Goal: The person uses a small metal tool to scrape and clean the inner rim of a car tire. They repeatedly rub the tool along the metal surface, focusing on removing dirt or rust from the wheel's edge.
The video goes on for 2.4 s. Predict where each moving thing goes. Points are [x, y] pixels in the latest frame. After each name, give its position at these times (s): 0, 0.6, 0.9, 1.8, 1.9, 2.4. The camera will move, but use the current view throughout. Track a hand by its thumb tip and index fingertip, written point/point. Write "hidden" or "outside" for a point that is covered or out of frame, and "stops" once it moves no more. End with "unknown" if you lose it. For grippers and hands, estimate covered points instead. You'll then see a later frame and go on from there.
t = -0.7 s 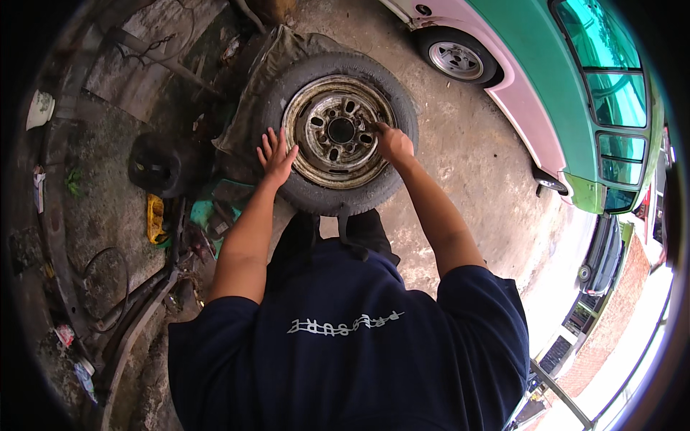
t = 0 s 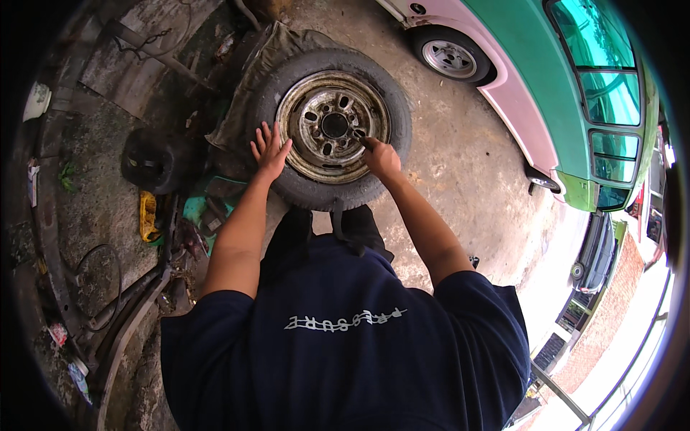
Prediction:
small metal scraping tool: [364, 141] [363, 156] [361, 150] [375, 152] [379, 150] [394, 149]
right hand: [370, 150]/[365, 139] [366, 164]/[363, 152] [364, 161]/[366, 148] [379, 164]/[386, 150] [382, 162]/[389, 149] [396, 161]/[400, 149]

